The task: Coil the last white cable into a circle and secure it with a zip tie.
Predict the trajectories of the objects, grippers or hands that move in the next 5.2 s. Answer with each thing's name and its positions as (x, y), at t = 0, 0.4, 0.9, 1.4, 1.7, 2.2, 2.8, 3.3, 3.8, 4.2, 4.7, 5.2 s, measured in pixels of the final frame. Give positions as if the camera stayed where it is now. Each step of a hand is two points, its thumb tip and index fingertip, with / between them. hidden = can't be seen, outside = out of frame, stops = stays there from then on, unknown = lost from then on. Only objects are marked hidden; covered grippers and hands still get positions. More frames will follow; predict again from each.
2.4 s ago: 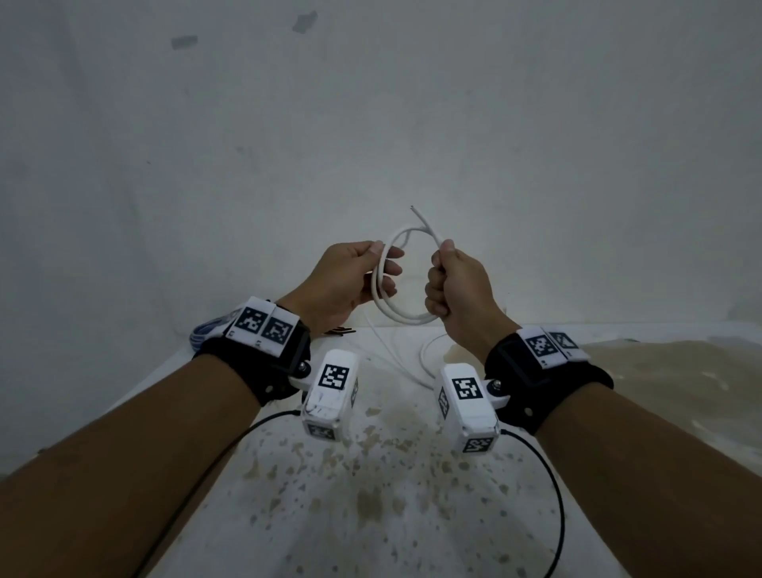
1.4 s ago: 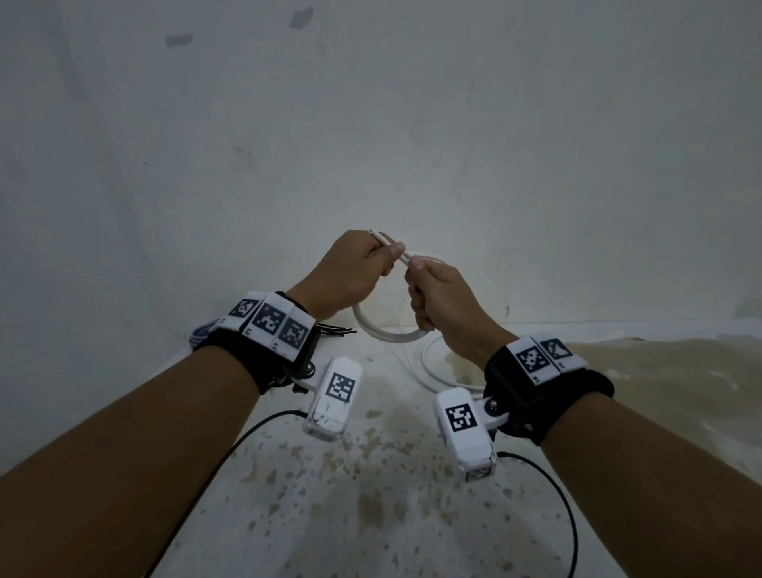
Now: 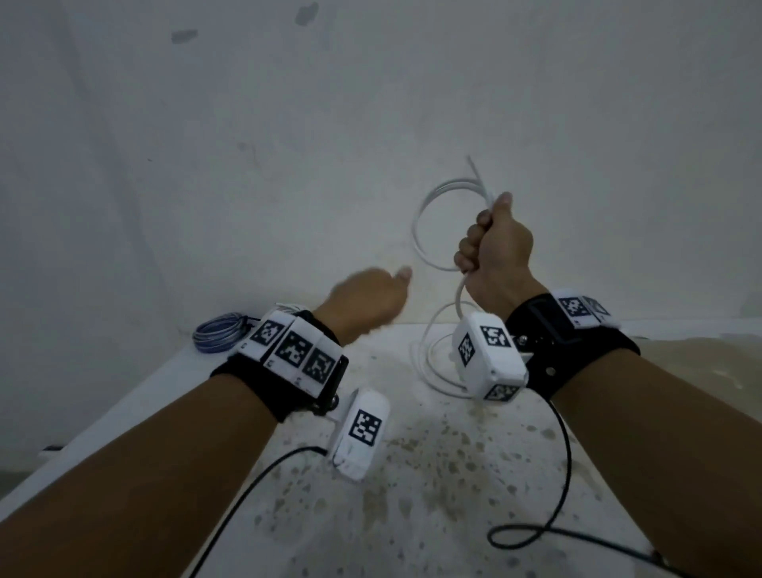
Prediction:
white cable: (452, 226) (452, 254) (450, 269) (424, 280) (416, 287) (400, 293) (390, 294) (394, 281) (403, 281) (447, 225) (456, 256) (445, 278)
right hand: (507, 197)/(486, 223) (506, 216)/(489, 244) (500, 230)/(489, 263) (461, 242)/(459, 275) (448, 250)/(450, 282) (431, 254)/(434, 287) (418, 223)/(423, 247) (419, 259)/(422, 260) (433, 220)/(431, 263) (507, 192)/(481, 228) (505, 208)/(492, 248) (487, 232)/(479, 271)

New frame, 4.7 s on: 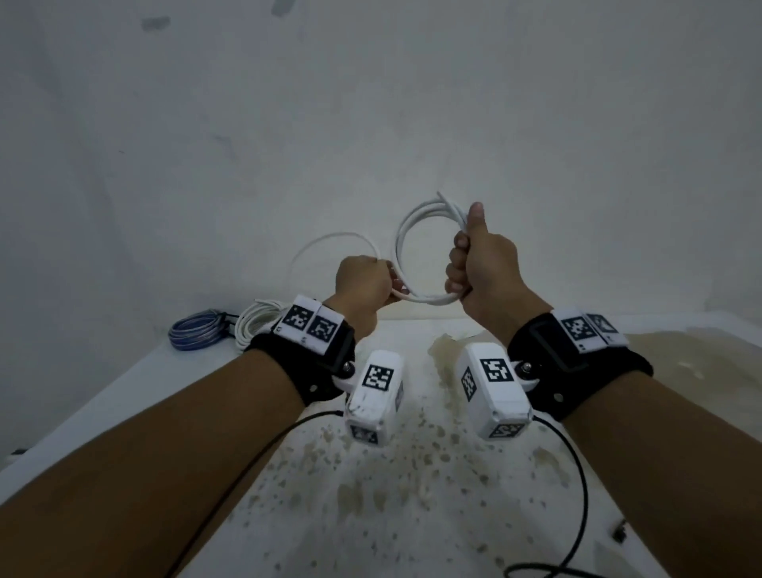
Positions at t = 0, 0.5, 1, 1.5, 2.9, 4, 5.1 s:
white cable: (431, 251) (421, 273) (394, 281) (390, 287) (370, 268) (416, 245) (383, 276)
left hand: (383, 270)/(396, 275) (384, 230)/(400, 243) (375, 225)/(377, 202) (378, 231)/(401, 232) (371, 194)/(361, 237) (386, 282)/(398, 274) (366, 220)/(390, 225)
right hand: (479, 205)/(466, 243) (462, 228)/(453, 266) (432, 232)/(431, 271) (420, 240)/(425, 277) (401, 211)/(397, 232) (469, 218)/(448, 237) (417, 228)/(409, 258)

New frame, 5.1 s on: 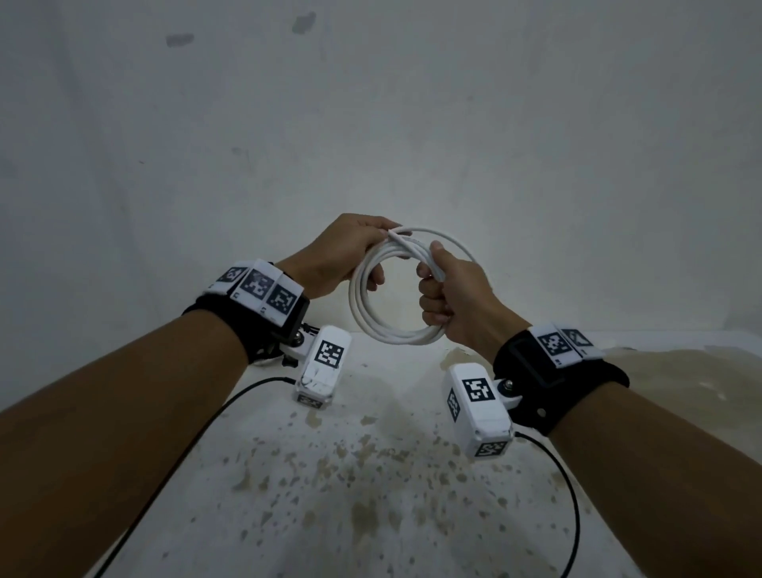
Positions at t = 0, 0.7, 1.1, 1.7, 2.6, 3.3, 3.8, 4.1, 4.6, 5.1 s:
white cable: (400, 291) (390, 278) (401, 288) (422, 324) (563, 428) (482, 411) (404, 362) (395, 351) (404, 352) (410, 357)
black zip tie: (667, 554) (667, 554) (667, 554) (667, 554) (667, 554) (531, 341) (424, 316) (398, 315) (408, 301) (415, 313)
left hand: (384, 234)/(408, 240) (378, 212)/(387, 234) (381, 230)/(391, 251) (430, 259)/(425, 267) (585, 347)/(568, 358) (492, 330)/(482, 348) (405, 301)/(403, 308) (390, 295)/(400, 309) (394, 298)/(403, 313) (401, 308)/(408, 326)
right hand: (436, 243)/(427, 273) (426, 258)/(410, 259) (435, 237)/(422, 272) (443, 258)/(435, 290) (661, 517)/(668, 508) (528, 340)/(524, 341) (415, 312)/(403, 309) (411, 308)/(416, 293) (410, 284)/(405, 294) (425, 309)/(423, 309)

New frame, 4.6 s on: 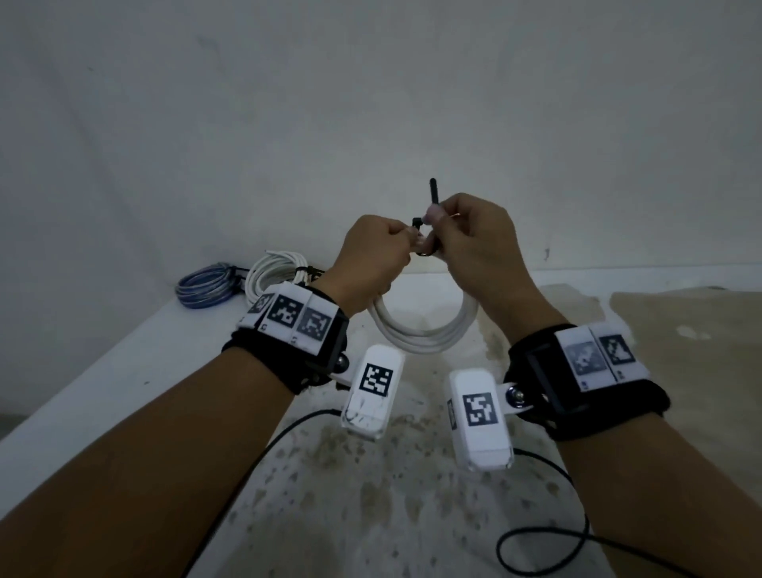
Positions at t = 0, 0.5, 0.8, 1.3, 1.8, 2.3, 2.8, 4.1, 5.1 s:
white cable: (424, 299) (432, 305) (427, 312) (425, 318) (425, 320) (418, 325) (428, 329) (392, 337) (315, 310)
black zip tie: (429, 232) (439, 249) (442, 253) (443, 255) (433, 261) (433, 263) (455, 274) (414, 263) (332, 249)
left hand: (410, 230)/(423, 248) (419, 243)/(429, 265) (429, 241)/(431, 266) (426, 247)/(426, 273) (420, 253)/(424, 280) (418, 257)/(419, 284) (445, 262)/(449, 285) (398, 260)/(396, 290) (285, 220)/(298, 247)
right hand: (432, 208)/(425, 223) (452, 243)/(449, 243) (454, 247)/(460, 251) (464, 249)/(462, 257) (445, 249)/(441, 241) (441, 254)/(444, 248) (449, 243)/(450, 252) (404, 238)/(412, 239) (316, 204)/(321, 252)

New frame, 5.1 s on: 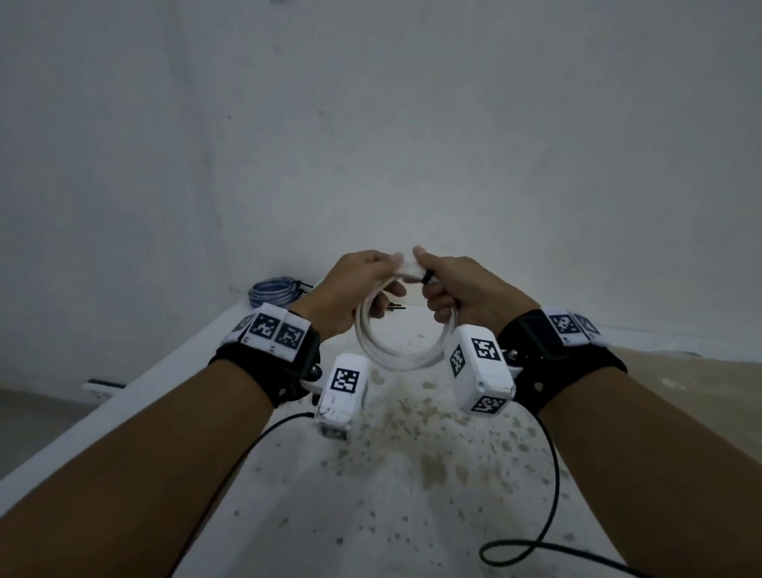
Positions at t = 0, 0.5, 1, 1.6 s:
white cable: (406, 317) (343, 295) (338, 285) (339, 290)
black zip tie: (427, 277) (365, 273) (356, 277) hidden
left hand: (399, 252)/(401, 272) (301, 264)/(317, 281) (301, 310)/(297, 324) (308, 309)/(303, 327)
right hand: (418, 245)/(418, 277) (366, 265)/(355, 280) (356, 274)/(339, 275) (363, 279)/(373, 283)

